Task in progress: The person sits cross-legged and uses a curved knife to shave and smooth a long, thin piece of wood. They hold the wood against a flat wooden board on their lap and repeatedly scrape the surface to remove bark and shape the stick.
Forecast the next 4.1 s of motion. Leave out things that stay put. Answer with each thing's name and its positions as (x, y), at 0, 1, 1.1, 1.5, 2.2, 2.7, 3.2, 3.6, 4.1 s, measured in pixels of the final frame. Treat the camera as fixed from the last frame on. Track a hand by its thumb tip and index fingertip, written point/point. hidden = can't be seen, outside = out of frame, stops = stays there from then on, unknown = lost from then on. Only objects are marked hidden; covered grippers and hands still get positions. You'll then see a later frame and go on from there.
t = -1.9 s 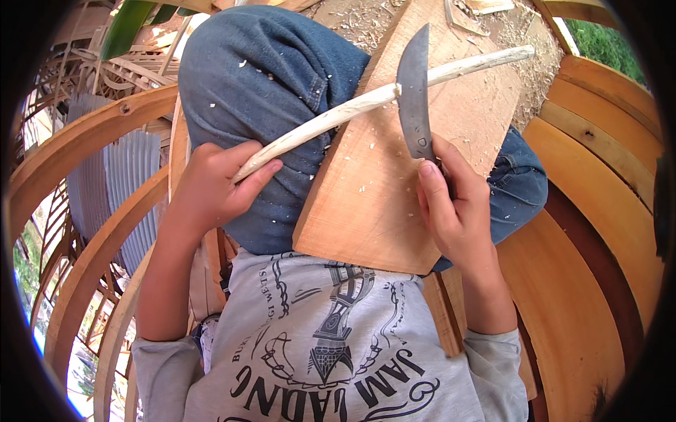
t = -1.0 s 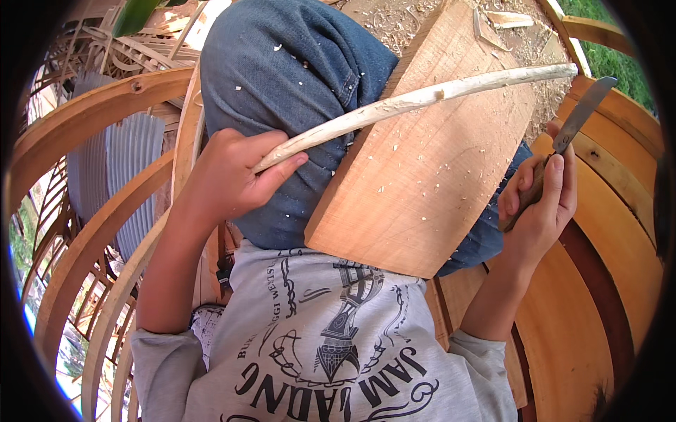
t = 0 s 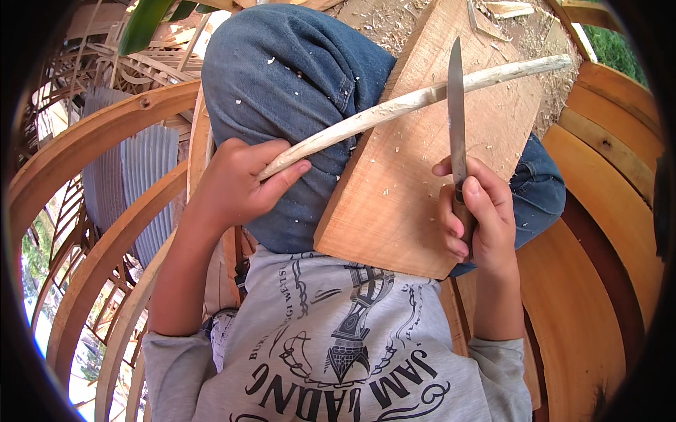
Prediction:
long thin pale wooden stick: (414, 100) (414, 91) (409, 98) (417, 88) (410, 87) (464, 52) (560, 100) (547, 84) (518, 117)
curved knife with wooden handle: (458, 156) (536, 133) (438, 147) (538, 132) (487, 135) (507, 169) (535, 189) (544, 179) (599, 145)
left hand: (305, 169)/(293, 170) (302, 166)/(289, 171) (303, 166)/(291, 171) (302, 165)/(289, 170) (300, 165)/(287, 171) (362, 180)/(353, 202) (427, 238)/(395, 229) (401, 262)/(376, 248) (379, 278)/(362, 270)
right hand: (463, 175)/(431, 161) (508, 147)/(492, 117) (478, 161)/(464, 132) (498, 148)/(484, 115) (499, 152)/(481, 125) (499, 187)/(484, 190) (532, 215)/(530, 213) (537, 202)/(538, 209) (598, 161)/(574, 184)

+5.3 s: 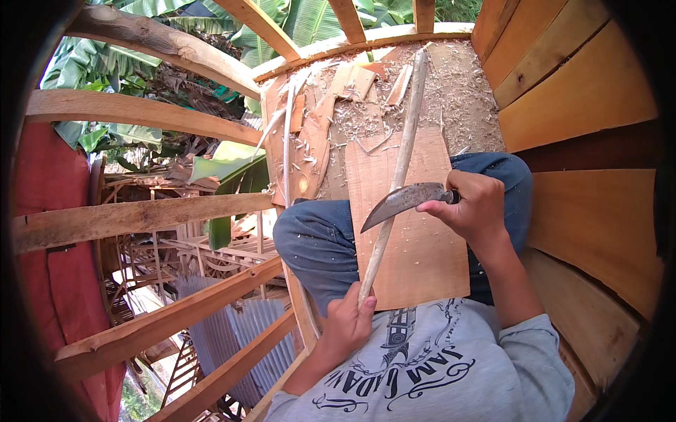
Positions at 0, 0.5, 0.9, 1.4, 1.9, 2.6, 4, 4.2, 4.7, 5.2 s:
long thin pale wooden stick: (401, 169) (401, 179) (404, 176) (391, 193) (409, 173) (426, 173) (426, 173) (441, 176) (452, 178) (443, 188)
curved knife with wooden handle: (429, 192) (448, 175) (432, 184) (492, 123) (426, 208) (447, 214) (429, 221) (439, 238) (465, 197) (459, 198)
left hand: (372, 294)/(372, 298) (366, 290)/(364, 293) (371, 290)/(369, 292) (362, 294)/(358, 294) (368, 286)/(360, 281) (377, 294)/(368, 294) (372, 288)/(360, 283) (377, 290)/(367, 286) (383, 296)/(372, 291) (380, 300)/(367, 296)
right hand: (410, 214)/(458, 201) (441, 183)/(479, 186) (419, 199)/(462, 193) (485, 135)/(506, 157) (428, 214)/(458, 214) (431, 238)/(459, 232) (422, 242)/(453, 238) (428, 252)/(460, 244) (452, 222)/(474, 229) (442, 228)/(462, 230)

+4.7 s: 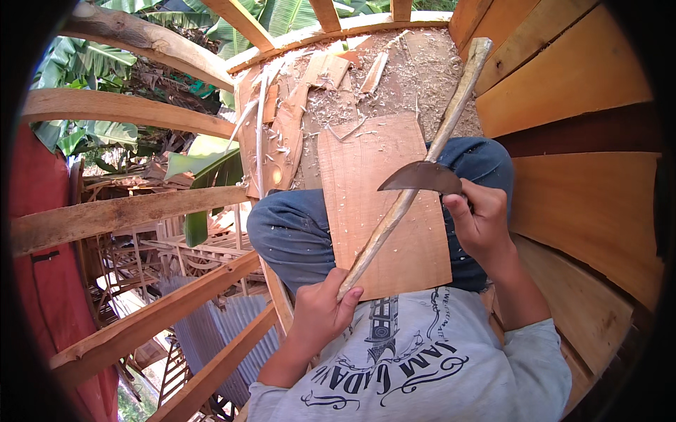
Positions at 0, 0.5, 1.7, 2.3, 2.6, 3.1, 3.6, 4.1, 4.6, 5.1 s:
long thin pale wooden stick: (429, 162) (420, 173) (414, 164) (405, 169) (399, 166) (402, 166) (406, 166) (404, 163) (373, 165) (368, 167)
curved knife with wooden handle: (444, 180) (437, 182) (430, 181) (427, 168) (404, 194) (392, 214) (395, 214) (425, 190) (378, 205) (369, 209)
left hand: (362, 286)/(350, 282) (360, 290)/(346, 286) (355, 288)/(346, 282) (356, 286)/(347, 280) (352, 281)/(344, 277) (353, 278)/(344, 273) (355, 279)/(346, 274) (348, 274)/(342, 278) (331, 269)/(327, 266) (329, 259)/(328, 259)
right hand: (430, 206)/(454, 214) (420, 213)/(441, 215) (419, 199)/(443, 204) (413, 195)/(437, 202) (401, 213)/(431, 211) (394, 213)/(423, 206) (409, 191)/(435, 193) (415, 206)/(440, 208) (377, 210)/(411, 204) (376, 195)/(407, 194)

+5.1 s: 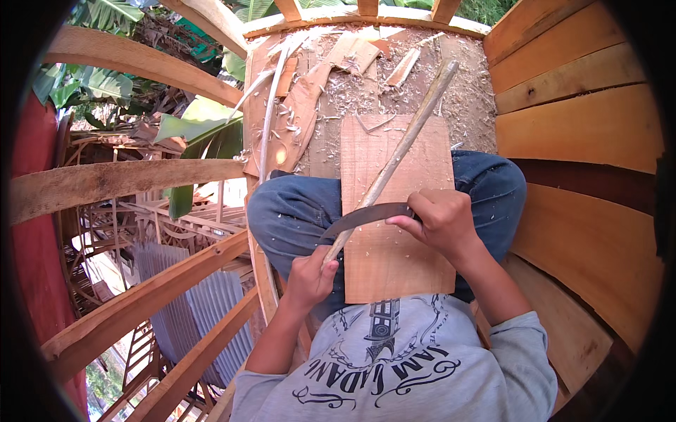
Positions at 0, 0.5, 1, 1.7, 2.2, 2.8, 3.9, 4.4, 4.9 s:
long thin pale wooden stick: (392, 165) (397, 166) (389, 159) (393, 154) (390, 147) (392, 149) stops
curved knife with wooden handle: (391, 211) (407, 188) (388, 178) (403, 173) (417, 145) (415, 150) (465, 136) (493, 121) (473, 134)
left hand: (337, 257)/(333, 255) (340, 256)/(335, 252) (338, 250)/(334, 247) (339, 245)/(336, 243) (338, 241)/(335, 243) (342, 246)/(334, 247) (348, 249)/(334, 252) (344, 236)/(337, 244) (345, 236)/(337, 247)
right hand: (402, 199)/(431, 202) (414, 189)/(440, 194) (390, 188)/(419, 192) (408, 174)/(435, 185) (404, 173)/(428, 183) (410, 170)/(423, 182) (453, 163)/(456, 162) (477, 138)/(478, 131) (463, 153)/(461, 156)

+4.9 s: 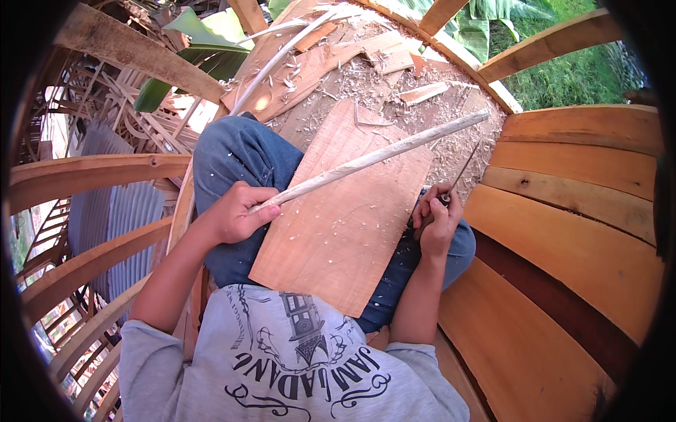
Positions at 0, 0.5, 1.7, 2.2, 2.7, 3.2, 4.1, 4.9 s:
long thin pale wooden stick: (372, 158) (373, 152) (357, 127) (369, 129) (374, 137) (368, 132) (374, 122) (368, 121)
curved knife with wooden handle: (454, 185) (383, 172) (397, 136) (387, 147) (467, 121) (392, 137) (409, 126) (378, 141)
left hand: (280, 210)/(266, 217) (279, 209)/(268, 212) (276, 194)/(268, 204) (277, 196)/(271, 205) (283, 199)/(274, 201) (284, 194)/(274, 199) stops
right hand: (435, 195)/(431, 197) (373, 183)/(388, 201) (400, 142)/(421, 161) (390, 150)/(414, 167) (437, 133)/(440, 153) (382, 151)/(402, 170) (398, 143)/(413, 161) (391, 143)/(403, 161)

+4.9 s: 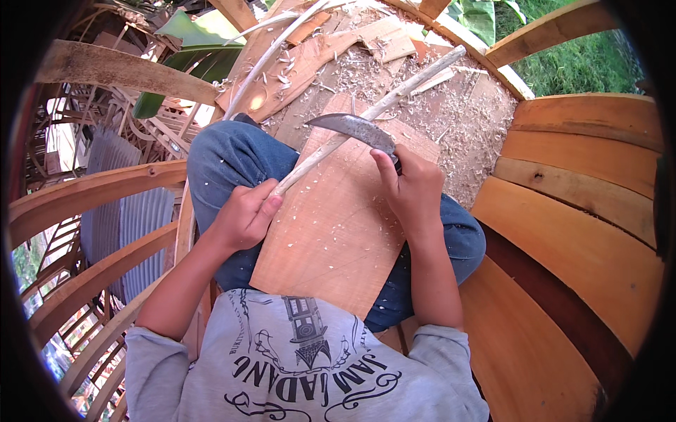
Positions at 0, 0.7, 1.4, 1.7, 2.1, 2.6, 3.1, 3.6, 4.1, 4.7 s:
curved knife with wooden handle: (377, 138) (388, 152) (420, 136) (404, 139) (414, 135) (425, 137) (400, 135) (369, 156) (384, 148) (383, 159)
left hand: (282, 196)/(273, 205) (278, 199)/(272, 205) (281, 204)/(274, 207) (281, 205)/(274, 207) (282, 205)/(275, 207) (284, 206)/(275, 208) (284, 207)/(274, 208) (283, 210)/(272, 209) (285, 211)/(273, 209) (289, 214)/(274, 210)
right hand: (391, 140)/(406, 158) (387, 186)/(385, 187) (422, 159)/(415, 181) (410, 161)/(406, 183) (408, 161)/(404, 183) (414, 160)/(409, 181) (404, 165)/(403, 185) (396, 164)/(394, 185) (387, 172)/(386, 192) (389, 179)/(392, 187)

